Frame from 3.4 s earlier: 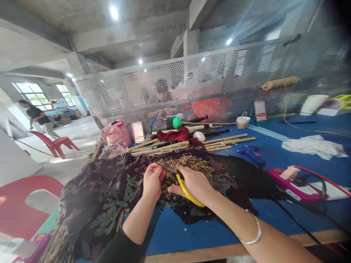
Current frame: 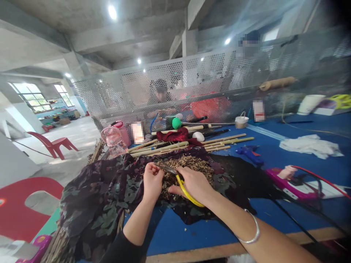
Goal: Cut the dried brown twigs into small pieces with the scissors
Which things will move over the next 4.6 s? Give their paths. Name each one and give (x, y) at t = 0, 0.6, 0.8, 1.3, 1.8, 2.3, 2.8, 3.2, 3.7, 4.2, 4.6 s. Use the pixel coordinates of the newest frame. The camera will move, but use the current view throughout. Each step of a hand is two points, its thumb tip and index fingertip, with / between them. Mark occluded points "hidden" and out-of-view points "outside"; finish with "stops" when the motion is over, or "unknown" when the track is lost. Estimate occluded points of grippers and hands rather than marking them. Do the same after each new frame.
scissors with yellow and red handles: (178, 177) (178, 178) (178, 177) (179, 175) (179, 175) (179, 173) (201, 155) (196, 156) (186, 165) (185, 169) (181, 175)
left hand: (163, 169)/(157, 168) (163, 171)/(157, 169) (162, 171)/(158, 169) (164, 168)/(164, 166) (162, 170)/(165, 165) (160, 176)/(164, 163) (180, 176)/(181, 167) (170, 171)/(174, 174) (166, 172)/(169, 172) (167, 166)/(166, 166) (166, 167)/(163, 167)
right hand: (169, 187)/(177, 172) (170, 184)/(179, 178) (170, 182)/(180, 178) (170, 179)/(179, 174) (171, 179)/(178, 173) (171, 178)/(178, 172) (201, 147)/(191, 157) (194, 152)/(187, 159) (178, 169)/(181, 171) (176, 176)/(179, 166) (174, 184)/(179, 169)

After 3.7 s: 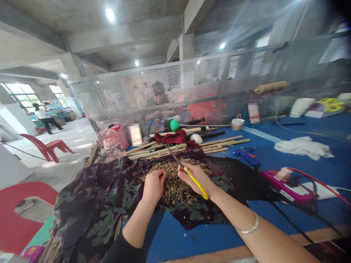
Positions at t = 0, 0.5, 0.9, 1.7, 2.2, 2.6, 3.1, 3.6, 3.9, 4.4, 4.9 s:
scissors with yellow and red handles: (185, 169) (184, 173) (180, 179) (179, 181) (181, 178) (180, 179) (179, 180) (178, 181) stops
dried brown twig: (165, 173) (164, 171) (164, 171) (165, 170) (161, 168) (160, 167) (163, 170) (163, 171) stops
left hand: (165, 176)/(168, 176) (166, 171)/(165, 170) (165, 171)/(162, 171) (165, 171)/(162, 170) (160, 168)/(162, 169) (160, 169)/(159, 166) (164, 170)/(158, 166) (164, 171)/(156, 171) (165, 171)/(157, 171) (165, 172)/(159, 173) (162, 174)/(156, 174)
right hand: (177, 174)/(180, 175) (175, 181)/(178, 170) (173, 188)/(178, 173) (170, 187)/(180, 184) (171, 182)/(181, 181) (171, 187)/(178, 178) (171, 189)/(176, 175) (170, 189)/(177, 180) (171, 186)/(180, 183) (171, 190)/(177, 176) (169, 189)/(178, 184)

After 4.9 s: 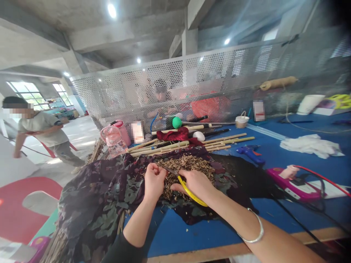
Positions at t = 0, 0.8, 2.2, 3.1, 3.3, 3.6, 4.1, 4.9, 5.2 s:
scissors with yellow and red handles: (180, 179) (182, 174) (182, 173) (183, 173) (184, 172) (186, 167) (188, 166) stops
dried brown twig: (165, 169) (165, 171) (167, 168) (172, 172) (176, 171) (178, 173) (178, 172) (179, 175) (180, 175)
left hand: (164, 170)/(158, 170) (163, 175)/(165, 172) (166, 169)/(166, 166) (172, 171)/(170, 173) (177, 171)/(171, 174) (178, 172)/(171, 174) (177, 172)/(175, 173) (180, 175)/(180, 182) (181, 176)/(181, 182)
right hand: (171, 184)/(180, 180) (173, 179)/(179, 172) (173, 176)/(178, 170) (178, 176)/(176, 166) (178, 176)/(174, 165) (180, 174)/(176, 163) (180, 173)/(179, 164) stops

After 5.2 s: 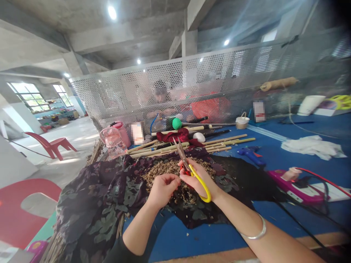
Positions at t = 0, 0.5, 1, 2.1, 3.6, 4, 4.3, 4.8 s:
scissors with yellow and red handles: (189, 166) (180, 178) (180, 179) (178, 180) (180, 177) (184, 174) (198, 157) (206, 157)
dried brown twig: (180, 178) (164, 167) (166, 170) (164, 169) (164, 172) (166, 172) hidden hidden
left hand: (181, 178)/(182, 184) (165, 167)/(167, 168) (168, 170)/(171, 170) (166, 168)/(169, 170) (163, 174)/(165, 179) (166, 172)/(165, 182) (168, 172)/(168, 170) (195, 200)/(197, 192)
right hand: (180, 175)/(179, 167) (172, 191)/(172, 170) (170, 191)/(172, 170) (170, 188)/(173, 172) (173, 184)/(175, 169) (176, 180)/(175, 175) (192, 151)/(185, 161) (203, 155)/(196, 155)

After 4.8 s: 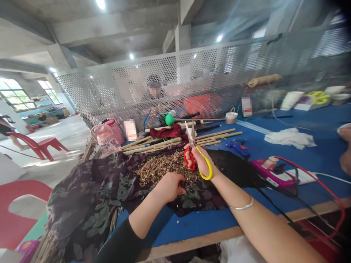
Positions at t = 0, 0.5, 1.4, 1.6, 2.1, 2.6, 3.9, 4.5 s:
scissors with yellow and red handles: (195, 149) (194, 150) (182, 162) (180, 168) (176, 170) (175, 172) stops
dried brown twig: hidden hidden (158, 158) (153, 156) (161, 161) (160, 162) (163, 164) (157, 161)
left hand: (185, 190)/(187, 183) (172, 172)/(177, 172) (160, 160)/(159, 162) (156, 157)/(154, 159) (164, 162)/(163, 164) (162, 162)/(160, 162) (165, 164)/(162, 165) (159, 161)/(157, 159)
right hand: (192, 147)/(186, 148) (189, 151)/(185, 150) (173, 167)/(175, 159) (172, 176)/(175, 160) (169, 177)/(173, 165) (167, 177)/(173, 170) (166, 177)/(174, 175) (166, 181)/(172, 170)

